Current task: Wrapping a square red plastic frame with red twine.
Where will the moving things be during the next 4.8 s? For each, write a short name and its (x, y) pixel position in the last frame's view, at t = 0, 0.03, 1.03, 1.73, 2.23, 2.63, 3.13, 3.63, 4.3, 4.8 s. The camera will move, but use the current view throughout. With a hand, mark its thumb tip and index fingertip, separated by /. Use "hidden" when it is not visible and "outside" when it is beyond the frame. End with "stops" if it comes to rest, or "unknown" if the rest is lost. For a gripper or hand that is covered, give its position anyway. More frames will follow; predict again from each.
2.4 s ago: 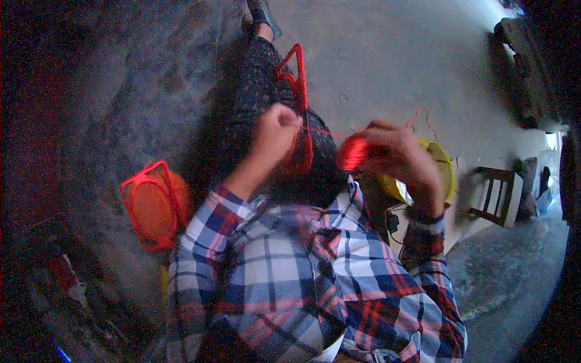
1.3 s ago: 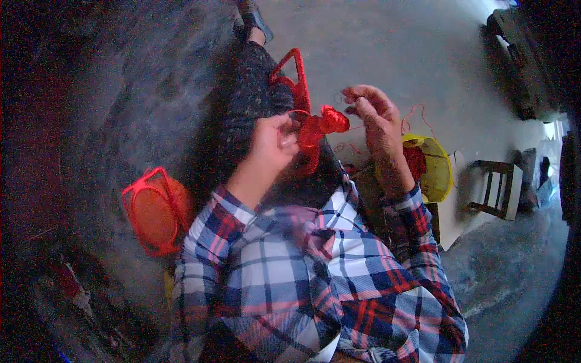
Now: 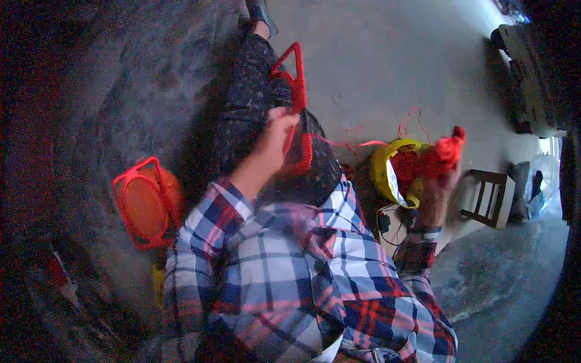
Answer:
square red twine-wrapped frame: (294, 103) (302, 102) (298, 107) (305, 109) (306, 110) (298, 107) (297, 110) (305, 110) (304, 103) (302, 113)
bundle of red twine: (444, 153) (434, 157) (318, 133) (372, 151) (391, 203) (432, 227) (307, 153) (515, 153) (354, 178) (306, 157)
left hand: (300, 117)/(295, 109) (302, 118)/(296, 109) (294, 135)/(296, 121) (308, 151)/(310, 127) (305, 144)/(308, 129) (322, 140)/(323, 116) (286, 135)/(284, 134) (294, 128)/(294, 124) (352, 177)/(352, 146) (288, 158)/(297, 143)
right hand: (455, 146)/(449, 135) (446, 145)/(437, 134) (327, 143)/(321, 122) (376, 143)/(365, 124) (409, 217)/(389, 183) (449, 211)/(425, 202) (311, 157)/(310, 138) (517, 154)/(514, 147) (370, 178)/(348, 157) (313, 168)/(307, 149)

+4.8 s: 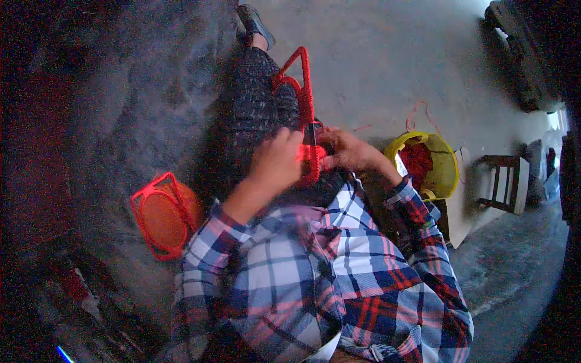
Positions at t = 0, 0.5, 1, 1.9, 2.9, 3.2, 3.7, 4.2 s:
bundle of red twine: (309, 153) (461, 143) (362, 147) (323, 150) (514, 178) (425, 161) (288, 151) (376, 91)
left hand: (291, 154)/(298, 139) (308, 136)/(314, 123) (311, 138)/(314, 127) (303, 141)/(297, 143) (306, 119)/(300, 107) (324, 136)/(319, 121) (282, 147)/(297, 126) (297, 128)/(294, 114)
right hand: (317, 163)/(309, 145) (484, 145)/(473, 123) (359, 137)/(347, 134) (325, 154)/(319, 137) (528, 150)/(523, 135) (443, 137)/(425, 127) (340, 136)/(337, 128) (396, 94)/(390, 74)

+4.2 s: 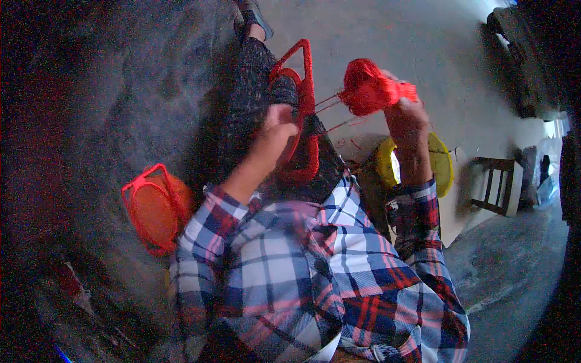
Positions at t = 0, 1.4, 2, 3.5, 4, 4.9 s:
square red twine-wrapped frame: (301, 105) (300, 109) (306, 106) (306, 106) (306, 106) (310, 120)
bundle of red twine: (374, 89) (327, 158) (294, 141) (391, 168) (292, 158) (472, 165)
left hand: (296, 126)/(294, 112) (299, 136)/(291, 131) (284, 119)/(281, 120) (328, 150)/(321, 121) (282, 155)/(295, 142) (314, 144)/(319, 133)
right hand: (393, 92)/(388, 72) (324, 151)/(322, 139) (311, 151)/(312, 126) (403, 158)/(382, 149) (336, 143)/(327, 132) (481, 156)/(476, 139)

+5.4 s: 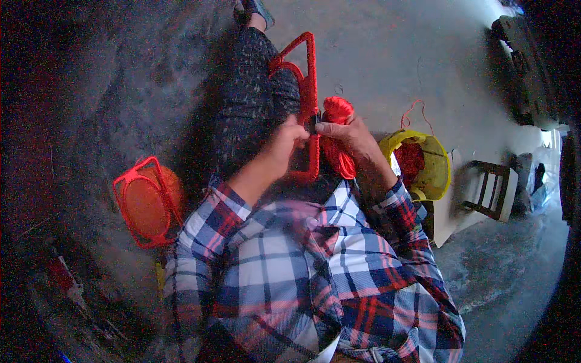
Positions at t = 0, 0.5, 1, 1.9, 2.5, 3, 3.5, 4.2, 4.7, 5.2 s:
square red twine-wrapped frame: (303, 103) (306, 104) (309, 105) (311, 111) (309, 110) (315, 118) (315, 118) (313, 116) (311, 108) (315, 112)
bundle of red twine: (339, 136) (375, 138) (388, 177) (321, 152) (432, 106) (472, 181) (358, 185) (332, 142) (464, 154) (385, 150)
left hand: (306, 132)/(312, 121) (308, 136)/(315, 124) (311, 132)/(315, 125) (306, 141)/(302, 136) (307, 112)/(304, 109) (313, 135)/(311, 124) (350, 176)/(351, 151) (310, 145)/(310, 134) (314, 132)/(316, 122) (317, 132)/(315, 127)
right hand: (323, 121)/(323, 112) (366, 126)/(367, 122) (380, 185)/(371, 155) (316, 163)/(316, 136) (444, 109)/(429, 88) (478, 175)/(474, 171) (363, 173)/(347, 161) (339, 145)/(336, 125) (479, 144)/(474, 125) (385, 145)/(370, 138)

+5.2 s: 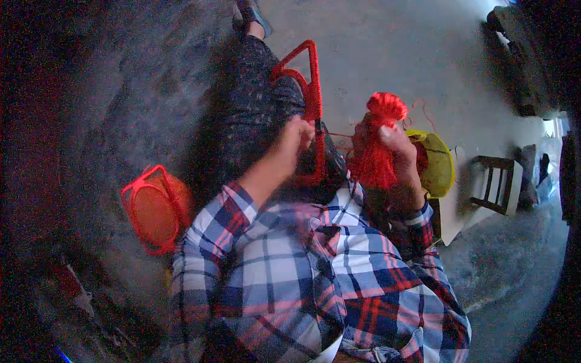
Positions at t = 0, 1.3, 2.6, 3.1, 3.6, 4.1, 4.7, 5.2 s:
square red twine-wrapped frame: (307, 109) (296, 104) (301, 112) (299, 106) (300, 104) (303, 109) (298, 111) (292, 110)
bundle of red twine: (380, 141) (392, 93) (293, 151) (321, 128) (332, 116) (480, 223) (328, 152) (299, 142)
left hand: (309, 130)/(306, 125) (297, 98)/(302, 107) (276, 146)/(292, 129) (293, 132)/(290, 119) (295, 112)/(313, 120) (307, 130)/(307, 127) (296, 133)/(288, 138) (287, 133)/(276, 121)
right hand: (379, 134)/(363, 129) (413, 96)/(397, 76) (337, 131)/(332, 126) (336, 132)/(333, 113) (371, 90)/(360, 85) (509, 172)/(494, 142) (334, 162)/(331, 144) (309, 154)/(307, 131)

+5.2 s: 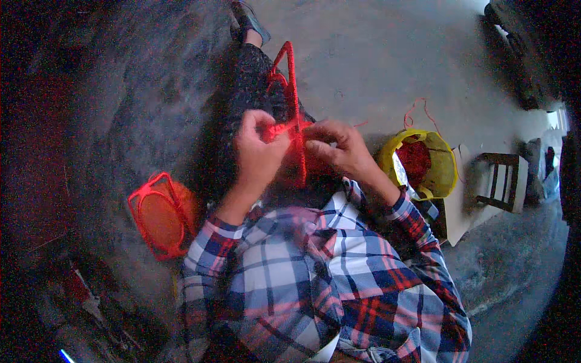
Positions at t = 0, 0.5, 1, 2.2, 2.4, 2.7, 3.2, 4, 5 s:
square red twine-wrapped frame: (290, 109) (298, 106) (306, 103) (293, 116) (292, 114) (289, 111) (300, 108) (290, 100) (290, 100)
bundle of red twine: (298, 142) (314, 122) (462, 133) (272, 142) (293, 156) (353, 108) (425, 144) (429, 169) (313, 122)
left hand: (285, 133)/(274, 121) (281, 104)/(287, 103) (295, 114)/(296, 106) (258, 132)/(260, 114) (282, 161)/(287, 149) (276, 123)/(275, 112) (300, 130)/(302, 124) (304, 119)/(299, 104) (303, 92)/(304, 88)
right hand: (308, 154)/(305, 130) (328, 113)/(319, 97) (463, 107)/(453, 97) (346, 123)/(333, 119) (308, 163)/(303, 145) (374, 117)/(361, 101) (434, 128)/(417, 107) (433, 168)/(398, 129) (309, 139)/(311, 101)

